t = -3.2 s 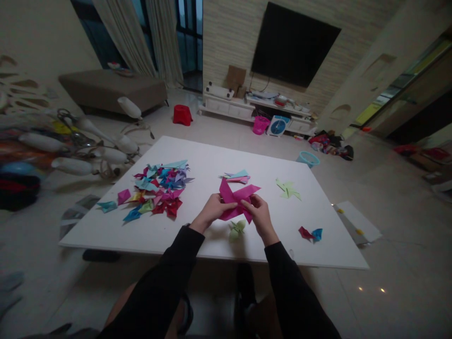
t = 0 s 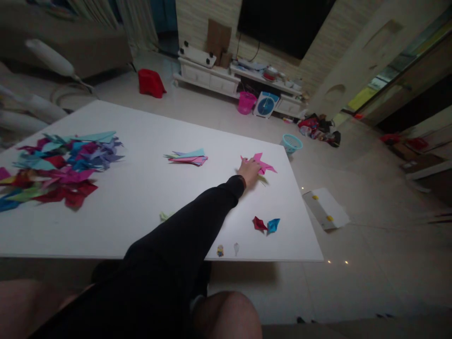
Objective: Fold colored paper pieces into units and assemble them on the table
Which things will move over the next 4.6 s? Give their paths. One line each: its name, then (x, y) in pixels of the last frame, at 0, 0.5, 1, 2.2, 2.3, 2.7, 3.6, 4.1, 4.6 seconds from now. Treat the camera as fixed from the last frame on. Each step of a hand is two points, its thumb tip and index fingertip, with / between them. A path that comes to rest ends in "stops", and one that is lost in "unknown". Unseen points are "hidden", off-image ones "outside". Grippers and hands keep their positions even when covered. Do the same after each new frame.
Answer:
blue folded paper unit: (8, 203) (8, 203) hidden hidden outside (165, 197) (173, 189) (176, 193) (178, 195)
left hand: (258, 173)/(262, 171) (202, 173)/(214, 163) (13, 174)/outside unknown

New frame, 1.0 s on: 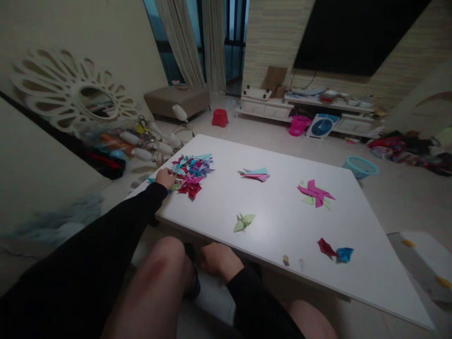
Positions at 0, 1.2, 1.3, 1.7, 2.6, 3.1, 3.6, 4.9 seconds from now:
blue folded paper unit: hidden hidden (171, 175) (248, 200) (251, 196) (252, 200) (252, 202) (332, 241)
right hand: (204, 264)/(204, 260) (211, 254)/(209, 252) (212, 244)/(210, 242) (257, 202)/(254, 201) (252, 199)/(250, 195) (252, 201)/(249, 197) (255, 203)/(252, 202) (278, 211)/(279, 210)

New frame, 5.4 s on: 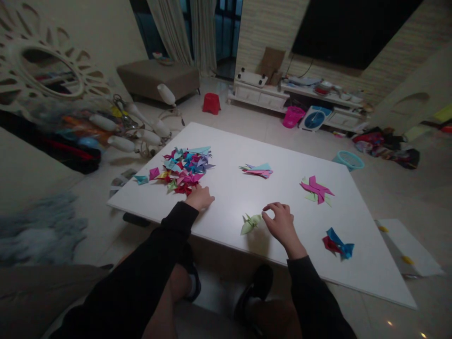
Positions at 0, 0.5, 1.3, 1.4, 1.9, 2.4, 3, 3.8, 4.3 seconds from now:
red folded paper unit: (189, 190) (212, 196) (259, 207) (258, 207) (247, 203) (307, 222) (326, 231) (330, 230) (330, 230)
right hand: (264, 212)/(263, 213) (265, 214)/(264, 215) (260, 207)/(260, 208) (260, 207)/(260, 208) (245, 206)/(245, 206) (307, 222)/(304, 222) (330, 229)/(328, 231) (243, 199)/(242, 190) (259, 199)/(257, 194)

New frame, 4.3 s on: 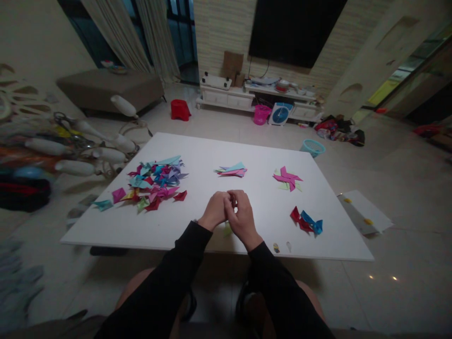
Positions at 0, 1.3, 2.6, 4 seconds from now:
red folded paper unit: (180, 196) hidden (260, 195) (334, 231)
right hand: (227, 201)/(225, 197) (233, 206)/(230, 208) (263, 196)/(263, 197) (308, 331)/(303, 298)

